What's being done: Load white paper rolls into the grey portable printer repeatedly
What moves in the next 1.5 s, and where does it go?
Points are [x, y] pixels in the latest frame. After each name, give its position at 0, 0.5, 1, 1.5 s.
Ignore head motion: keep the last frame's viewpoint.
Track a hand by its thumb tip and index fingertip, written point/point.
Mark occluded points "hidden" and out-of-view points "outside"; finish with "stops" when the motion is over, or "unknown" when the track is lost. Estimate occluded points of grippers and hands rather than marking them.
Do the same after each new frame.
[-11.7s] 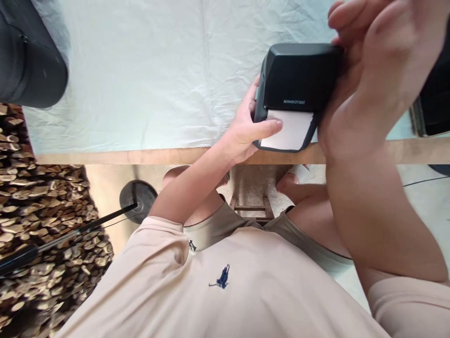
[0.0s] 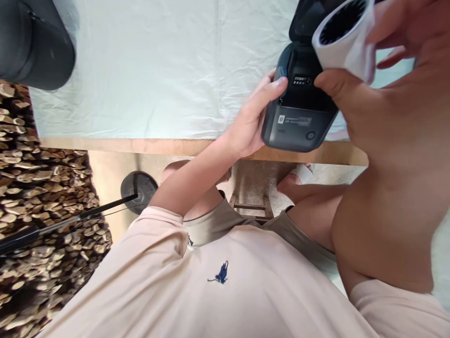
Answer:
white paper roll with wide core: [345, 42] [320, 81] [310, 98] [302, 122]
left hand: [284, 81]/[302, 77] [286, 79]/[306, 70] [296, 108]/[310, 77] [290, 104]/[299, 63]
right hand: [331, 85]/[348, 42] [329, 94]/[321, 75] unknown

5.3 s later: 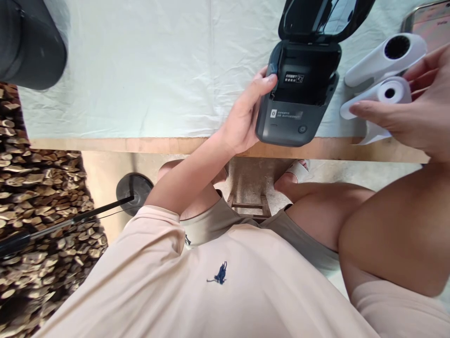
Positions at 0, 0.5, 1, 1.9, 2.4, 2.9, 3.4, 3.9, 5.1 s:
white paper roll with narrow core: hidden hidden [330, 59] [319, 83] [293, 86] [305, 103] [283, 123] [288, 128] [275, 118]
left hand: [276, 79]/[290, 71] [276, 79]/[290, 68] [275, 81]/[285, 69] [284, 84]/[297, 68] [286, 91]/[292, 70] [291, 119]/[295, 61] [282, 85]/[295, 59] [282, 97]/[291, 66] [255, 93]/[261, 98]

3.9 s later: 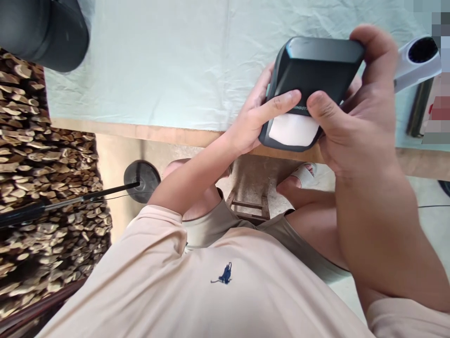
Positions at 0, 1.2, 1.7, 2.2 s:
grey portable printer: [307, 95] [299, 87] [303, 90] [297, 93]
white paper roll with narrow core: [293, 128] [282, 116] [305, 84] [306, 89]
left hand: [290, 95]/[303, 63] [263, 90]/[270, 96] [275, 73]/[308, 55] [285, 76]/[303, 66]

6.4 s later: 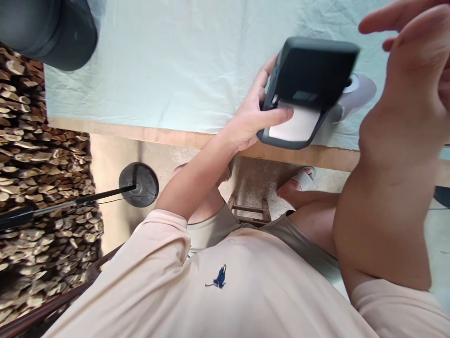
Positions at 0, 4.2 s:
grey portable printer: [304, 95] [293, 97]
left hand: [294, 107]/[296, 45] [278, 82]/[300, 76]

